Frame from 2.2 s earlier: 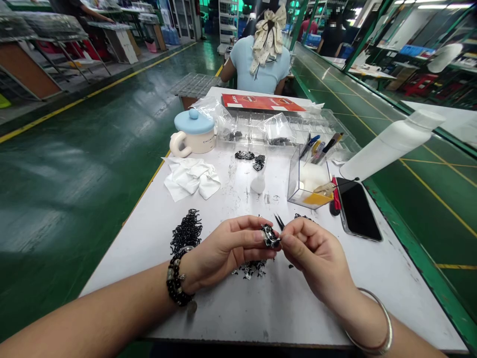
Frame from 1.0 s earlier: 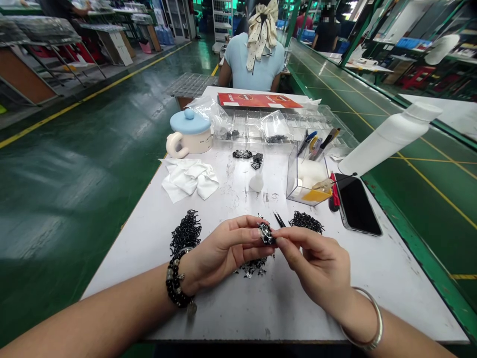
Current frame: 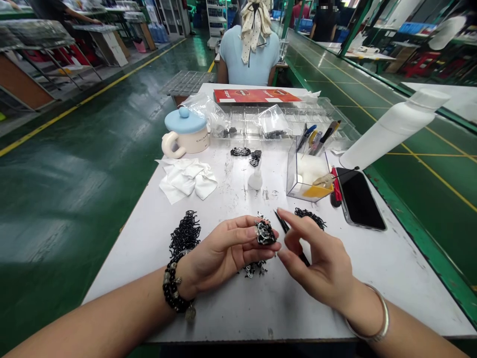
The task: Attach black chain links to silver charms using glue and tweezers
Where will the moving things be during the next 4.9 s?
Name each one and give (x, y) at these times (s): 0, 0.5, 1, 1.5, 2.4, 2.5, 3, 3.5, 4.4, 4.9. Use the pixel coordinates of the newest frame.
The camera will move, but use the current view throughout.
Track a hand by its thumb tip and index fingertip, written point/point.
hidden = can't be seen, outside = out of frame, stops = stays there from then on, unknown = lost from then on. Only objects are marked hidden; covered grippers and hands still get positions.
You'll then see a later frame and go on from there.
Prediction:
black and silver charm: (265, 234) (281, 240) (272, 253) (267, 249) (265, 254) (266, 250) (261, 244) stops
small white glue bottle: (255, 179) (255, 179) (255, 179) (255, 179) (255, 179) (255, 179) (254, 183) (315, 181) (318, 214) (319, 215)
left hand: (262, 230)/(270, 228) (267, 260)/(275, 221) (258, 258)/(287, 248) (259, 254)/(274, 248) (268, 262)/(260, 249) (267, 259)/(260, 247) (260, 246)/(253, 238) stops
right hand: (280, 249)/(277, 213) (286, 244)/(274, 234) (277, 253)/(268, 247) (273, 249)/(268, 241) (267, 247)/(269, 252) (268, 236)/(265, 236) (251, 186)/(258, 182) (326, 165)/(327, 183) (314, 208)/(326, 218) (312, 210)/(324, 219)

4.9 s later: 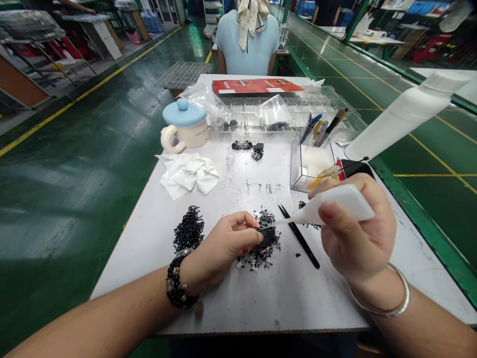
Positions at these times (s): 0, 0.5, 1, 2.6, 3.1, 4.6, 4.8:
small white glue bottle: (332, 207) (336, 216) (332, 214) (258, 182) stops
thin black applicator stick: (349, 167) (349, 167) (349, 167) (327, 189) (307, 210) (364, 162) (345, 160)
right hand: (322, 202)/(334, 212) (332, 212)/(338, 218) (326, 210)/(333, 218) (380, 179)/(415, 169) (332, 194)/(354, 191) (376, 158)/(387, 157) (355, 161)/(370, 145)

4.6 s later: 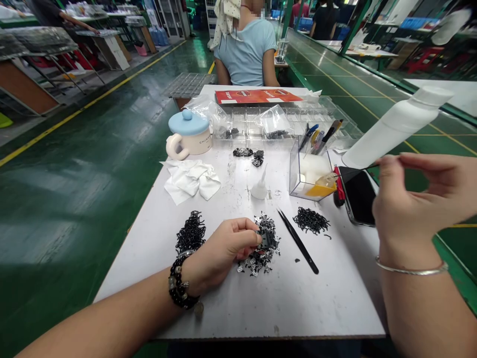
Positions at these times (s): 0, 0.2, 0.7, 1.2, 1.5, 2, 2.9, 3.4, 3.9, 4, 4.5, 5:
black and silver charm: (266, 240) (266, 240) (266, 244) (267, 249) (267, 250) (266, 250) (265, 248) (265, 246) stops
thin black applicator stick: (358, 170) (340, 168) stops
right hand: (369, 167)/(379, 166) (350, 169)/(362, 154) (292, 233)/(274, 227) (279, 248)/(269, 237) (277, 249)/(268, 238) (276, 251)/(266, 237) (275, 249)/(266, 236) stops

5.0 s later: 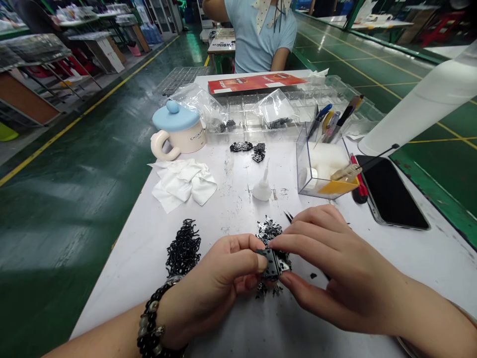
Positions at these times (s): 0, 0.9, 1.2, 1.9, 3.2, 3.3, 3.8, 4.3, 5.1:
black and silver charm: (273, 263) (275, 260) (278, 259) (283, 264) hidden hidden hidden hidden hidden
black and silver charm: (258, 156) (258, 156) (258, 156) (258, 156) (258, 156) (258, 156) (268, 152) (282, 272) (279, 261)
small white glue bottle: (262, 189) (262, 189) (262, 189) (262, 189) (262, 189) (262, 189) (262, 189) (262, 189) (271, 186)
left hand: (272, 265)/(266, 258) (273, 258)/(268, 250) (275, 258)/(272, 249) (275, 257)/(282, 278) (276, 251)/(279, 260) (275, 251)/(278, 260) (274, 250)/(275, 256) (281, 286)/(263, 236) (285, 286)/(265, 250)
right hand: (283, 270)/(271, 255) (286, 266)/(275, 250) (289, 262)/(281, 250) (288, 264)/(283, 260) unknown

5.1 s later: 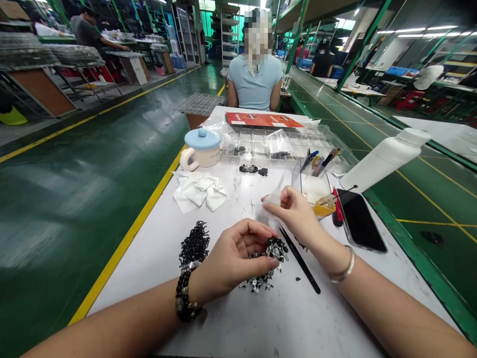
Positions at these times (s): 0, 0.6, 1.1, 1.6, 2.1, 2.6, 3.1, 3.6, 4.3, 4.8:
small white glue bottle: (272, 202) (340, 213) (335, 216) (333, 217) (341, 215) (335, 215) (315, 198) (258, 194) stops
small black chain link: hidden hidden hidden hidden hidden hidden hidden hidden (291, 252) (282, 233)
left hand: (279, 264)/(267, 242) (278, 252)/(265, 238) (279, 254)/(268, 238) (279, 254)/(268, 237) (278, 254)/(267, 238) (279, 255)/(268, 239) (278, 253)/(267, 238) (275, 255)/(266, 235) (279, 263)/(272, 241) (280, 266)/(273, 244)
right hand: (267, 201)/(280, 203) (344, 203)/(347, 213) (335, 207)/(343, 220) (334, 209)/(342, 221) (344, 207)/(341, 215) (338, 208)/(337, 214) (318, 195)/(323, 201) (269, 206)/(273, 194) (294, 255)/(291, 258) (286, 233)/(284, 236)

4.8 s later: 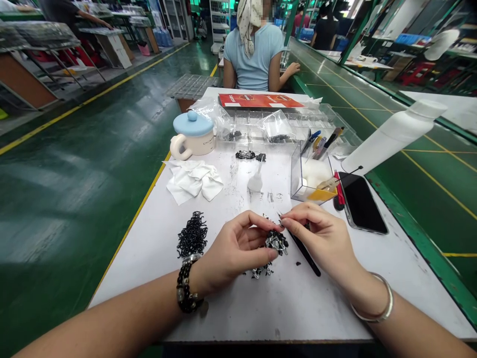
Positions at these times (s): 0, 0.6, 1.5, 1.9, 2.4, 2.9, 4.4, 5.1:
small black chain link: (281, 221) (280, 230) (284, 237) (282, 237) (283, 240) stops
left hand: (279, 254)/(271, 232) (279, 261)/(280, 241) (275, 256)/(280, 234) (275, 256)/(279, 236) (276, 257)/(278, 236) (278, 256)/(279, 236) (278, 257)/(281, 236) (280, 257)/(283, 237)
right hand: (285, 220)/(283, 223) (286, 233)/(283, 228) (285, 246)/(283, 237) (283, 240)/(281, 239) (287, 240)/(289, 245) (289, 244)/(288, 244) (292, 244)/(289, 247) (291, 245)/(290, 248)

